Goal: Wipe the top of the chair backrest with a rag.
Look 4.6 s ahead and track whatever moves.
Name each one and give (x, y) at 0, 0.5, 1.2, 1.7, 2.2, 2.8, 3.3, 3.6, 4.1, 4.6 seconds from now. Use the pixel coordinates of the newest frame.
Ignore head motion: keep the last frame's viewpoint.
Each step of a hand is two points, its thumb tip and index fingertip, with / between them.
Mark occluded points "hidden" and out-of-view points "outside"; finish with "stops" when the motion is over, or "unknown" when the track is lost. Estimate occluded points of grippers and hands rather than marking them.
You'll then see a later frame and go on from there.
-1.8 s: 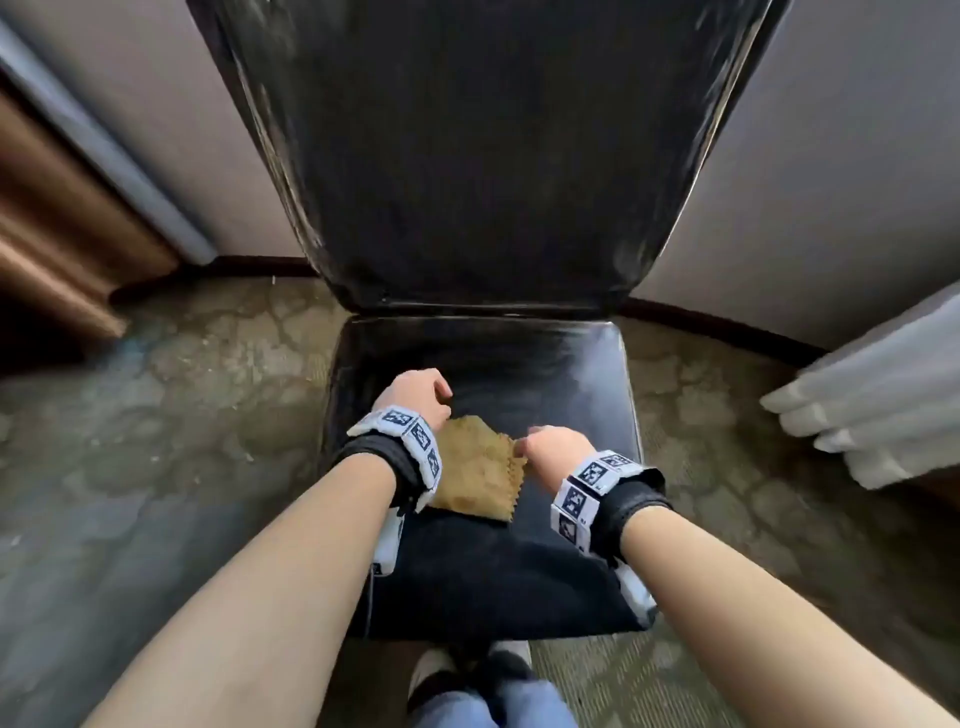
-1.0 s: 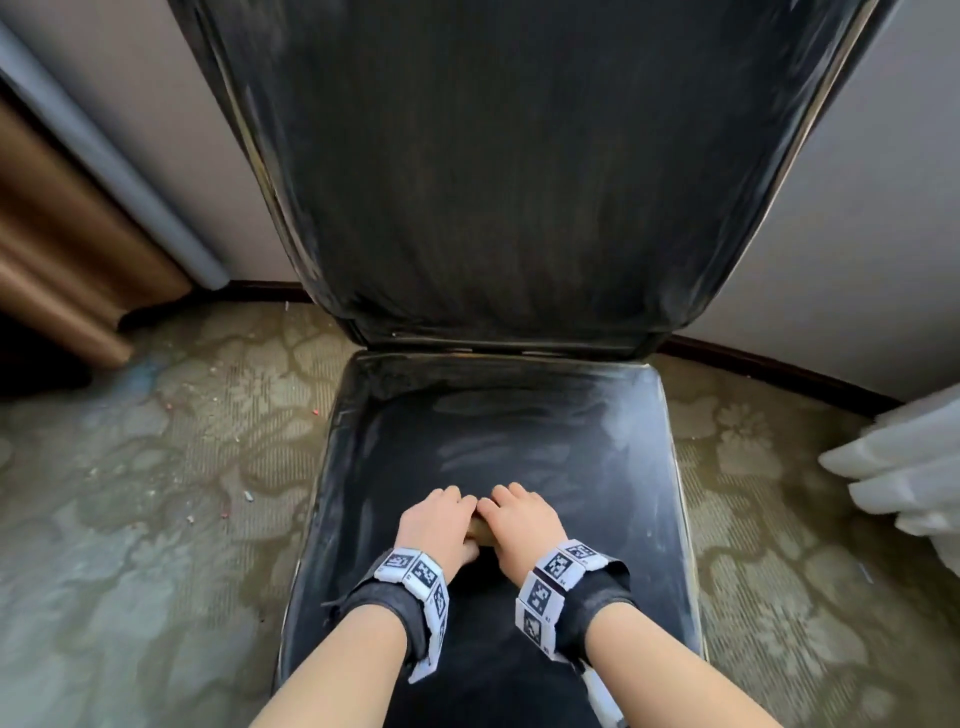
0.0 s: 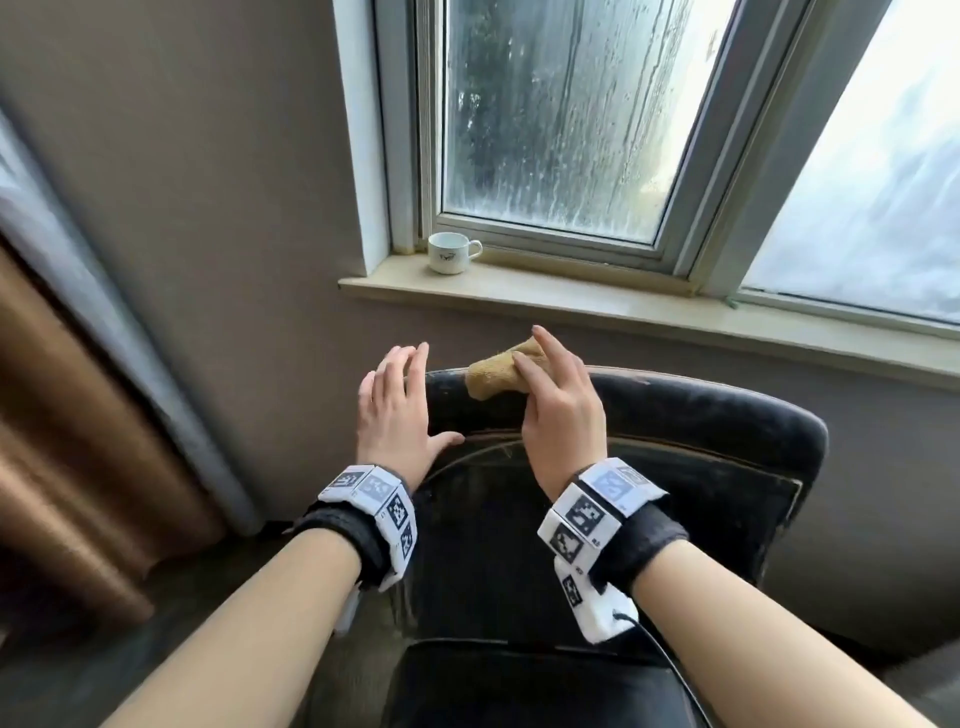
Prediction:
yellow-brown rag: (506, 372) (574, 369) (619, 368) (710, 380) (853, 480) (762, 398) (607, 444) (722, 445) (513, 443) (484, 430)
left hand: (465, 439)/(423, 349) (472, 422)/(441, 348) (540, 433)/(522, 358) (536, 435)/(517, 359) (542, 447)/(509, 359) (530, 452)/(504, 355) (472, 485)/(478, 364) (472, 487)/(476, 363) (450, 444)/(477, 362) (400, 481)/(427, 376)
right hand: (539, 398)/(519, 364) (589, 412)/(576, 385) (607, 399)/(591, 396) (686, 394)/(666, 378) (865, 503)/(854, 451) (789, 407)/(777, 365) (575, 468)/(572, 446) (708, 464)/(698, 449) (478, 469)/(470, 463) (470, 469)/(454, 457)

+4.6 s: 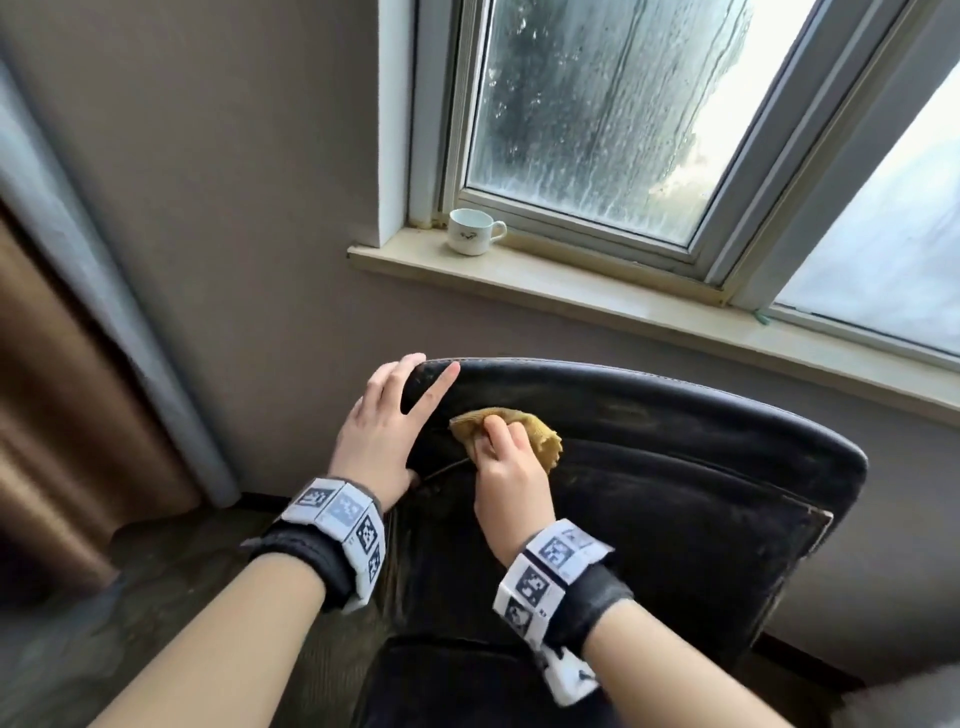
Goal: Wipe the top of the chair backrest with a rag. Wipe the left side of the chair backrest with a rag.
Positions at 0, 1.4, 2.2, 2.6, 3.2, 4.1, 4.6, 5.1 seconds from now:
yellow-brown rag: (507, 434) (722, 465) (693, 443) (483, 453) (393, 405) (418, 486) (372, 482) (385, 580)
left hand: (404, 478)/(448, 367) (498, 467)/(501, 357) (493, 465)/(488, 385) (482, 490)/(480, 475) (379, 431)/(372, 397) (405, 511)/(424, 492) (349, 517)/(367, 475) (372, 616)/(372, 562)
right hand: (485, 474)/(469, 460) (720, 526)/(699, 502) (702, 462)/(693, 448) (488, 478)/(474, 448) (472, 474)/(441, 380) (477, 461)/(442, 369) stops

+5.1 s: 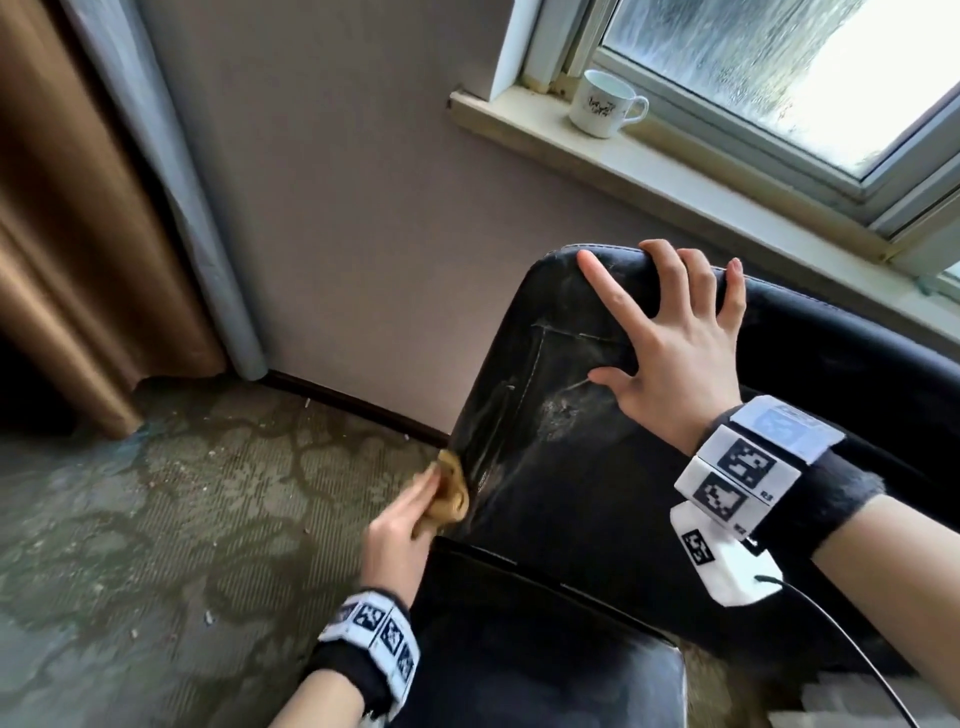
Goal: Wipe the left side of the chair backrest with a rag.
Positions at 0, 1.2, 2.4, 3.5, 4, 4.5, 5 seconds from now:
yellow-brown rag: (447, 491) (538, 408) (456, 471) (533, 469) (426, 492) (480, 477) (509, 459)
left hand: (428, 525)/(437, 470) (555, 444)/(570, 410) (442, 493)/(442, 448) (531, 498)/(533, 467) (420, 527)/(400, 496) (478, 506)/(483, 474) (511, 489)/(509, 458)
right hand: (600, 378)/(592, 254) (622, 437)/(603, 349) (598, 436)/(570, 383) (605, 438)/(568, 392) (616, 444)/(565, 392) (604, 448)/(563, 392) (595, 449)/(561, 393)

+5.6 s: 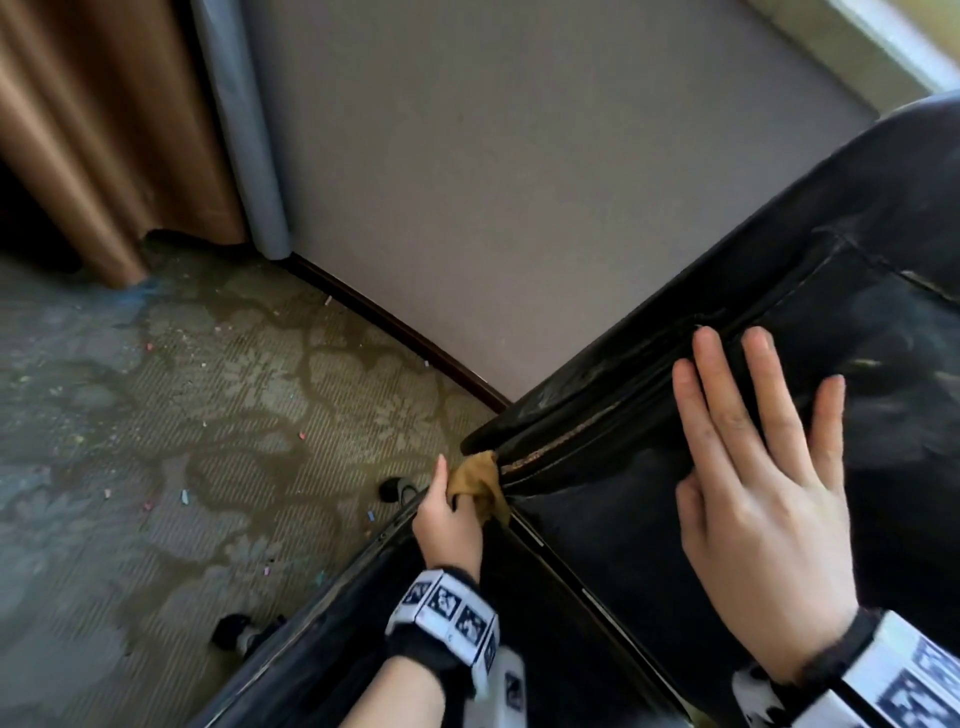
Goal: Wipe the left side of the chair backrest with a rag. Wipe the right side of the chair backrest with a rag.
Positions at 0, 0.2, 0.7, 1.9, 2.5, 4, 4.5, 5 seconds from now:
yellow-brown rag: (478, 483) (489, 489) (426, 453) (637, 338) (504, 442) (661, 465) outside outside
left hand: (456, 491)/(441, 455) (485, 493)/(509, 487) (430, 479)/(443, 479) (588, 375)/(613, 309) (477, 455)/(511, 430) (624, 436)/(656, 410) outside (871, 337)/outside
right hand: (723, 458)/(698, 354) (723, 454)/(700, 353) (713, 460)/(685, 358) (723, 471)/(688, 372) (730, 467)/(693, 369) (714, 552)/(731, 449) outside outside

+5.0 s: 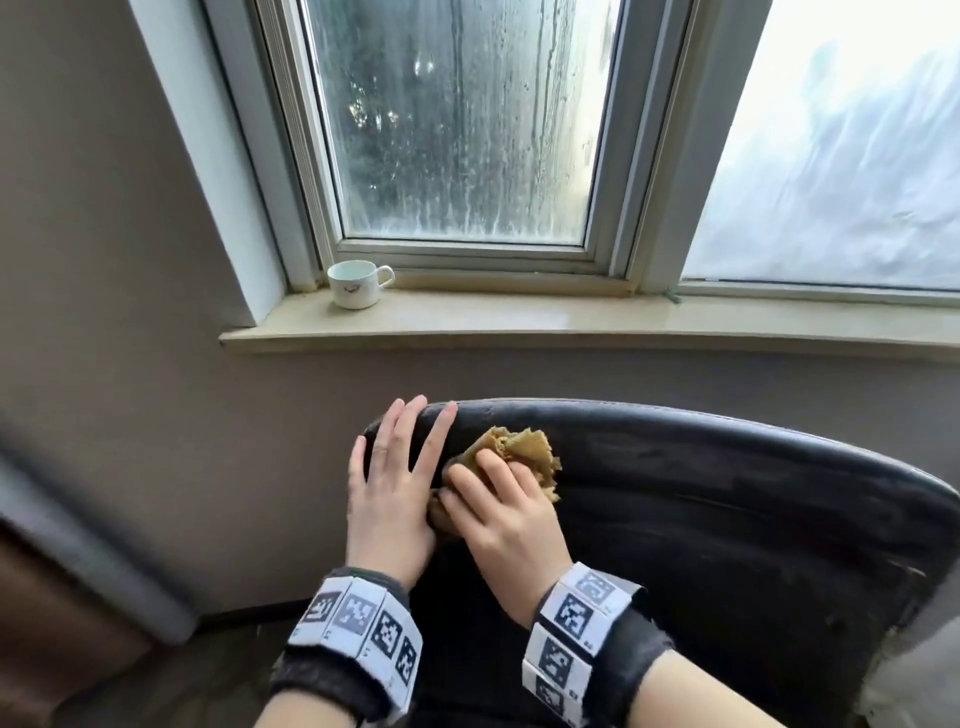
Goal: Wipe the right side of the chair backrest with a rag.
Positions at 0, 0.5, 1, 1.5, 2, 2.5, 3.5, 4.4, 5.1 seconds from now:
yellow-brown rag: (504, 468) (734, 516) (903, 537) (900, 585) (742, 584) (737, 621) (712, 546) (698, 682) (686, 634)
left hand: (430, 507)/(448, 408) (447, 546)/(448, 412) (738, 600)/(785, 453) (784, 583)/(852, 454) (713, 543)/(765, 430) (661, 583)/(720, 468) (639, 543)/(706, 474) (660, 631)/(696, 519) (650, 623)/(681, 512)
right hand: (457, 488)/(454, 500) (738, 540)/(715, 520) (919, 560)/(895, 525) (887, 609)/(920, 573) (736, 596)/(738, 581) (739, 625)/(728, 613) (714, 559)/(694, 550) (710, 715)/(695, 691) (691, 650)/(672, 619)

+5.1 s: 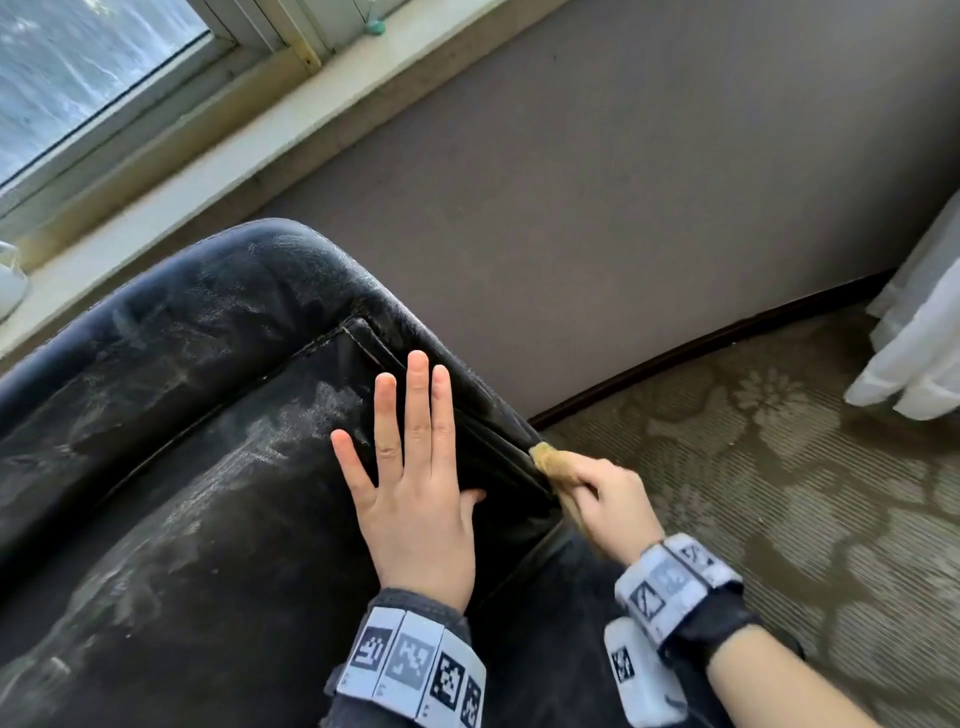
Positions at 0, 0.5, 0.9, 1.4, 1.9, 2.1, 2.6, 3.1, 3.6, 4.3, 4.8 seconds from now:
yellow-brown rag: (557, 471) (578, 500) (509, 437) (389, 316) (449, 300) (501, 386) (606, 484) (609, 520) (658, 530) (594, 513) (580, 516)
left hand: (477, 504)/(431, 371) (474, 509)/(425, 376) (474, 511)/(429, 377) (465, 504)/(421, 396) (471, 510)/(426, 390) (481, 512)/(407, 393) (495, 496)/(438, 449) (513, 503)/(454, 476) (534, 530)/(467, 487) (611, 642)/(547, 603) (547, 694)/(501, 650)
right hand: (565, 487)/(538, 462) (589, 514)/(557, 517) (528, 452)/(487, 427) (428, 349)/(394, 302) (447, 309)/(439, 310) (515, 392)/(489, 369) (622, 491)/(600, 476) (608, 511)/(598, 510) (669, 525)/(636, 500) (621, 538)/(592, 515) (593, 522)/(582, 506)

